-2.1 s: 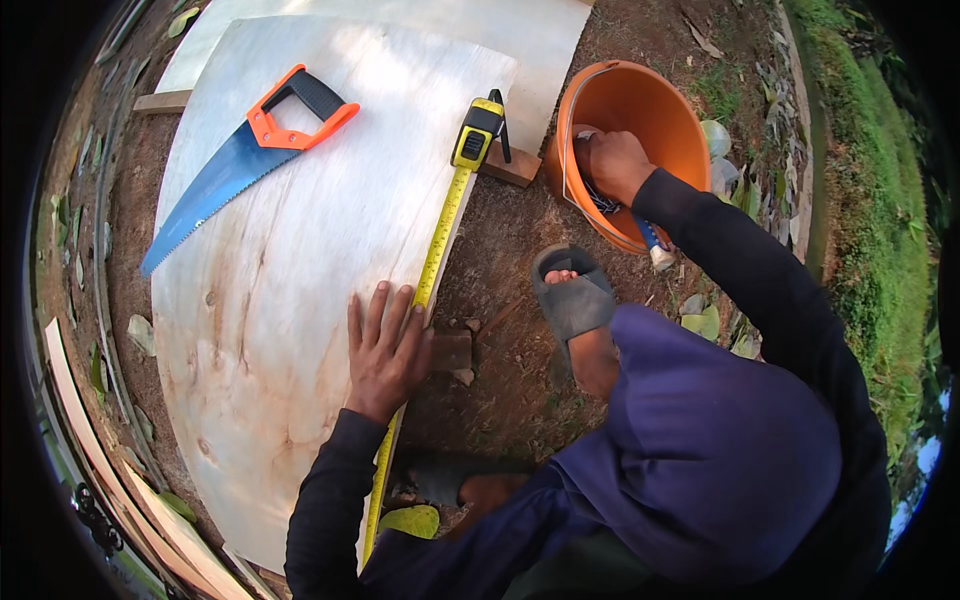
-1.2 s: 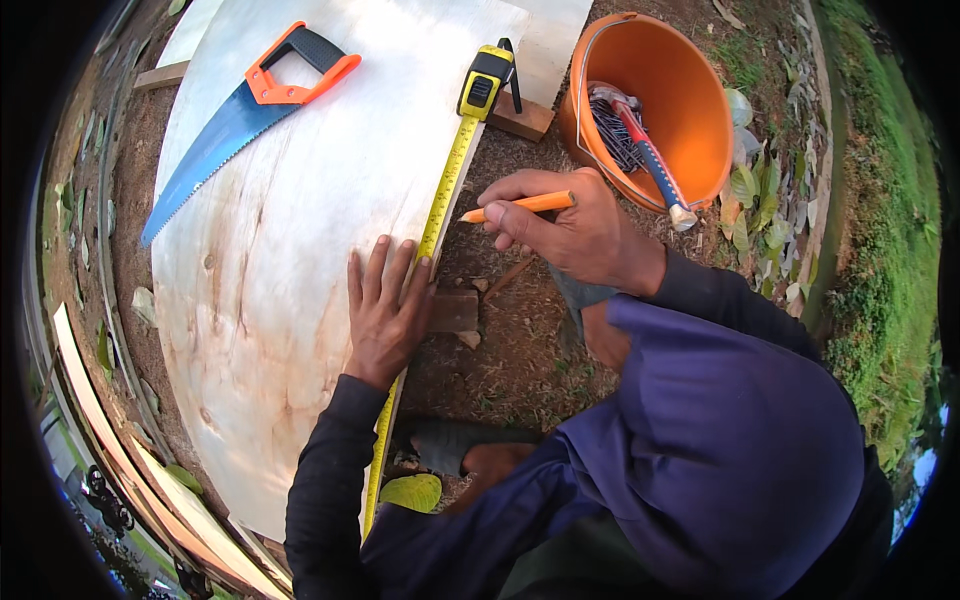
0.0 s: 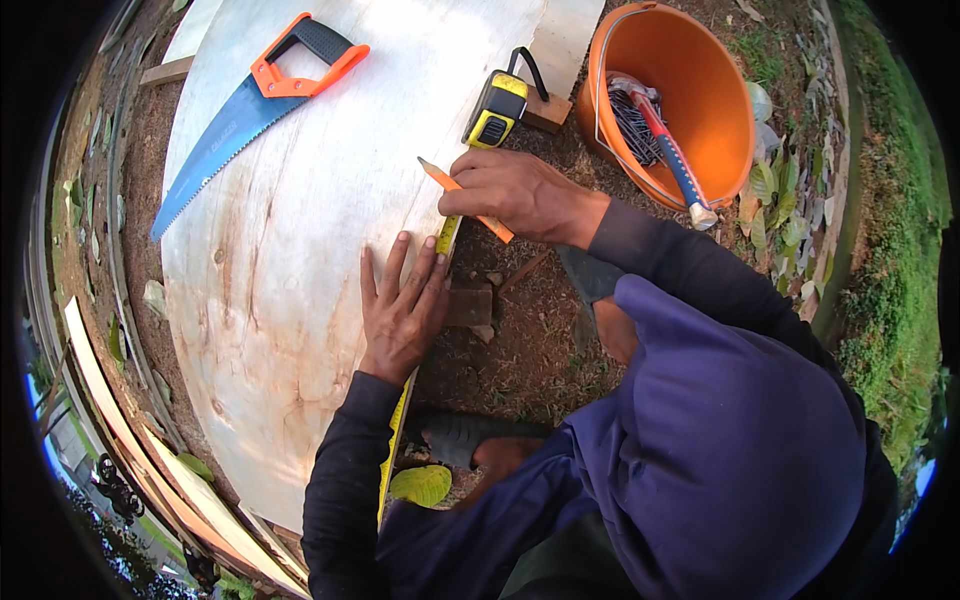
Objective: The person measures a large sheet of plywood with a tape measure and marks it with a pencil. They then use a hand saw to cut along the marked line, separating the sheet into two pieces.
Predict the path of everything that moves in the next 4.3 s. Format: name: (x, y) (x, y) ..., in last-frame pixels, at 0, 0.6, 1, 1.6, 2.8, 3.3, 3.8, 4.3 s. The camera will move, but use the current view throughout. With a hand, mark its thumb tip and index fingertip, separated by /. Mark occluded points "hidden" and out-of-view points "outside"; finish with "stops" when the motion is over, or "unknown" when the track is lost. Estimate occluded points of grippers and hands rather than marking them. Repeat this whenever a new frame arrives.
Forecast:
yellow and black tape measure: (497, 109) (491, 110) (487, 116) (481, 140) stops
orange carpenter pencil: (466, 201) (461, 203) (488, 220) (505, 264) stops
right hand: (467, 208)/(455, 205) (462, 207)/(449, 207) (469, 241)/(451, 218) (477, 264)/(475, 251) (482, 265)/(479, 256) (475, 262)/(471, 254) stops

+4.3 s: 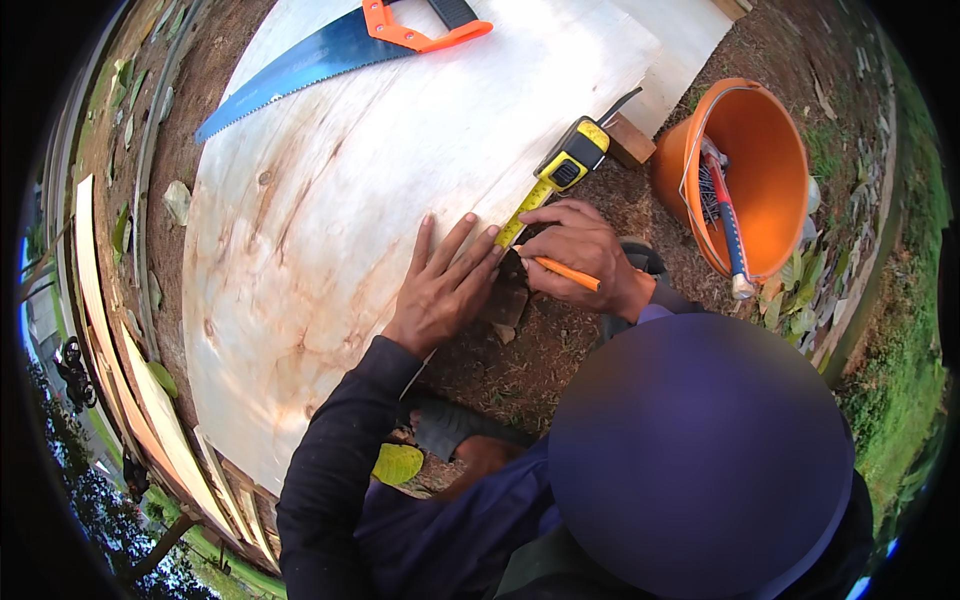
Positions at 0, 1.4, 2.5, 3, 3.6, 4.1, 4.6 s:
blue hand saw with orange handle: (345, 45) (345, 45) (345, 45) (363, 43) (398, 139) (366, 167) (366, 167)
yellow and black tape measure: (573, 154) (573, 154) (567, 160) (600, 148) (605, 126) (359, 114) (319, 54)
orange carpenter pencil: (559, 268) (559, 268) (549, 166) (585, 147) hidden hidden hidden
left hand: (485, 276)/(497, 248) (482, 274)/(497, 248) (467, 199)/(466, 160) (373, 42)/(337, 27) (406, 158)/(375, 131) (353, 399)/(357, 398) (270, 395)/(282, 403)
right hand: (531, 262)/(530, 254) (531, 263)/(532, 256) (558, 178)/(542, 161) (580, 185)/(579, 148) (577, 164)/(580, 114) (450, 66)/(437, 34) outside

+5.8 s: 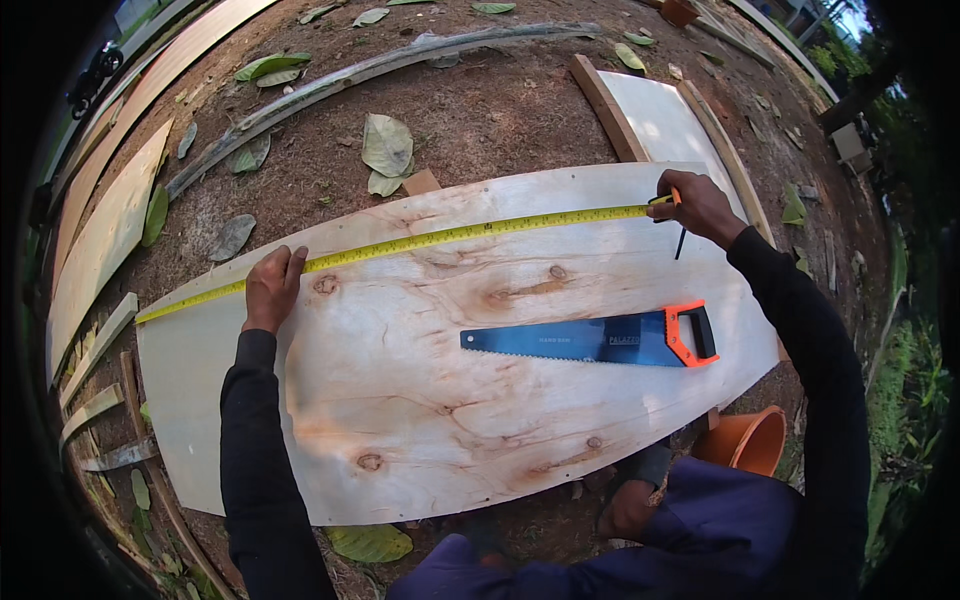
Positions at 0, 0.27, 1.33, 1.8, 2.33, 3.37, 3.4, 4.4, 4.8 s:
yellow and black tape measure: (663, 208) (671, 196) (658, 169) (657, 164) stops
orange carpenter pencil: (675, 196) (671, 189) (650, 160) (652, 156) (654, 156) (620, 186) (618, 186) stops
left hand: (302, 249)/(285, 272) (313, 232)/(304, 232) (573, 177)/(564, 172) (570, 173)/(564, 171) (569, 170)/(561, 168) (576, 179)/(568, 176) stops
right hand: (654, 213)/(670, 201) (651, 202)/(664, 191) (638, 168)/(651, 150) (645, 160)/(652, 145) (641, 164)/(653, 147) (603, 186)/(599, 179) stops

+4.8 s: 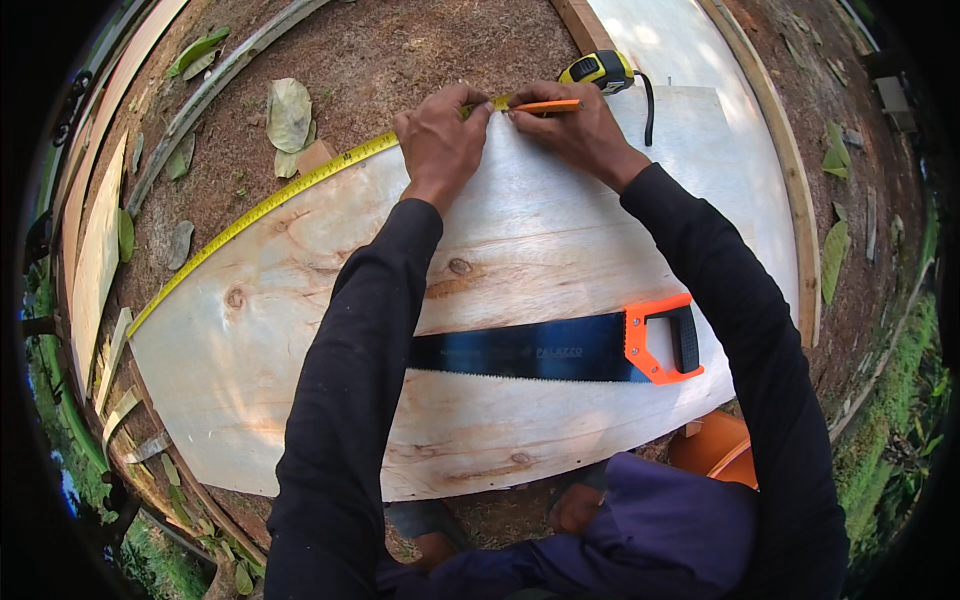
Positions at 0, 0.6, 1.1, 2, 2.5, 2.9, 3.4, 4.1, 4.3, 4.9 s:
blue hand saw with orange handle: (571, 348) (571, 348) (571, 348) (571, 348) (571, 348) (571, 348) (573, 330) (573, 329) (569, 326) (550, 339)
yellow and black tape measure: (597, 72) (597, 72) (597, 72) (500, 104) (428, 250) (696, 254) (794, 433) hidden hidden hidden
orange carpenter pencil: (543, 106) (542, 105) (546, 107) (553, 89) (490, 206) (749, 244) (817, 456) (703, 523) hidden hidden
orange plastic bucket: (717, 450) (717, 450) (717, 450) (717, 450) (717, 450) (717, 450) (717, 450) (720, 447) (727, 446) (784, 392)
left hand: (487, 106)/(480, 104) (486, 105)/(479, 103) (489, 105)/(481, 102) (434, 115)/(433, 113) (318, 183)/(314, 182) (526, 558)/(516, 523) (499, 335)/(499, 289) (503, 352)/(494, 311) (505, 352)/(494, 300) (520, 348)/(489, 317)
right hand: (517, 115)/(514, 103) (513, 113)/(514, 101) (512, 116)/(509, 100) (497, 118)/(512, 79) (438, 245)/(453, 189) (686, 254)/(707, 216) (812, 428)/(810, 432) (718, 504)/(707, 491) (719, 494)/(711, 483) (771, 422)/(768, 412)

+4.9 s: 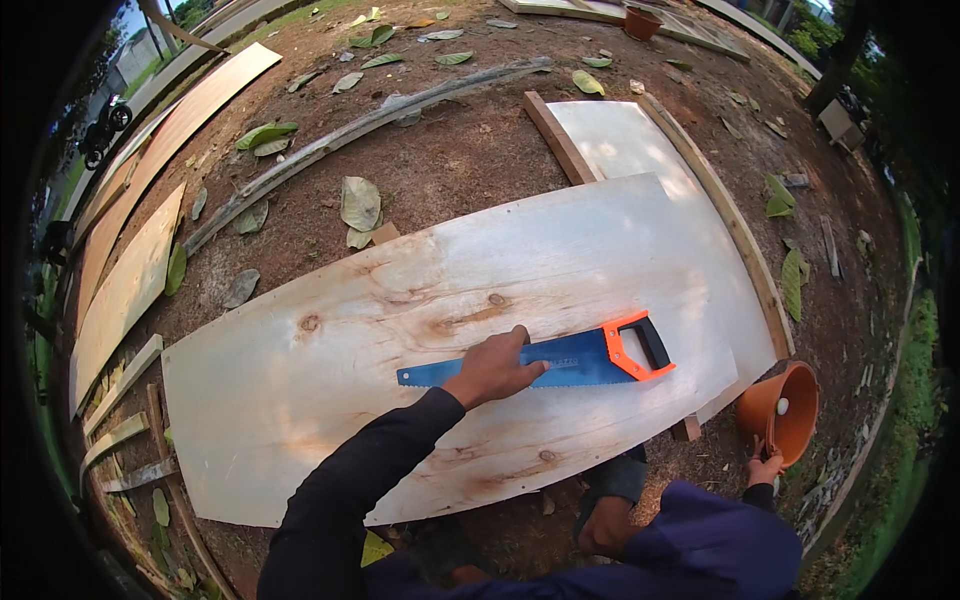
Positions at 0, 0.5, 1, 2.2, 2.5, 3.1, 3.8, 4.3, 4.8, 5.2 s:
blue hand saw with orange handle: (567, 360) (523, 351) (617, 386) (560, 442) stops
left hand: (545, 366)/(520, 349) (534, 321)/(511, 317) (614, 360)/(608, 352) (558, 437)/(554, 356) (564, 436)/(553, 353) unknown
right hand: (777, 446)/(772, 440) (679, 367)/(671, 361) (691, 430)/(680, 429) (596, 511)/(590, 503) (601, 508)/(595, 503) (597, 496)/(601, 483) stops

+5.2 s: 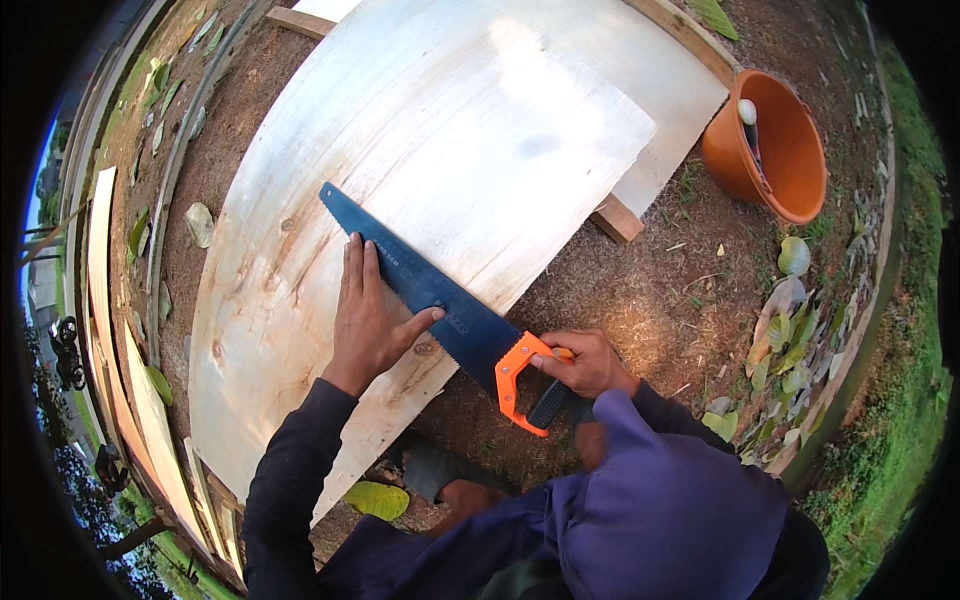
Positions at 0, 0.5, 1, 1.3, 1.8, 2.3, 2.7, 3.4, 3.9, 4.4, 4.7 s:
blue hand saw with orange handle: (454, 319) (468, 187) (469, 183) (531, 176) (628, 228) (609, 253) stops
yellow and black tape measure: hidden (759, 172) (759, 172) (751, 164) (714, 196) (600, 283) (383, 392) (277, 398) (287, 400) (421, 392) (415, 266)
orange carpenter pencil: (561, 352) (558, 262) (773, 148) hidden hidden hidden hidden hidden (247, 418) (278, 428) (293, 319)
left hand: (432, 311)/(362, 241) (380, 285)/(336, 229) (482, 340)/(477, 295) (572, 338)/(553, 289) (586, 358)/(590, 331) (469, 270)/(519, 294) (392, 378)/(415, 356) (245, 489)/(248, 493) (253, 497)/(256, 499) (254, 502)/(256, 502) (255, 486)/(256, 490)
right hand: (534, 363)/(534, 345) (548, 258)/(538, 234) (766, 154)/(772, 161) (734, 157)/(746, 168) (771, 155)/(767, 163) (669, 232)/(604, 234) (407, 386)/(417, 353) (312, 383)/(311, 352) (269, 457)/(266, 418) (286, 463)/(290, 422) (310, 361)/(312, 309)

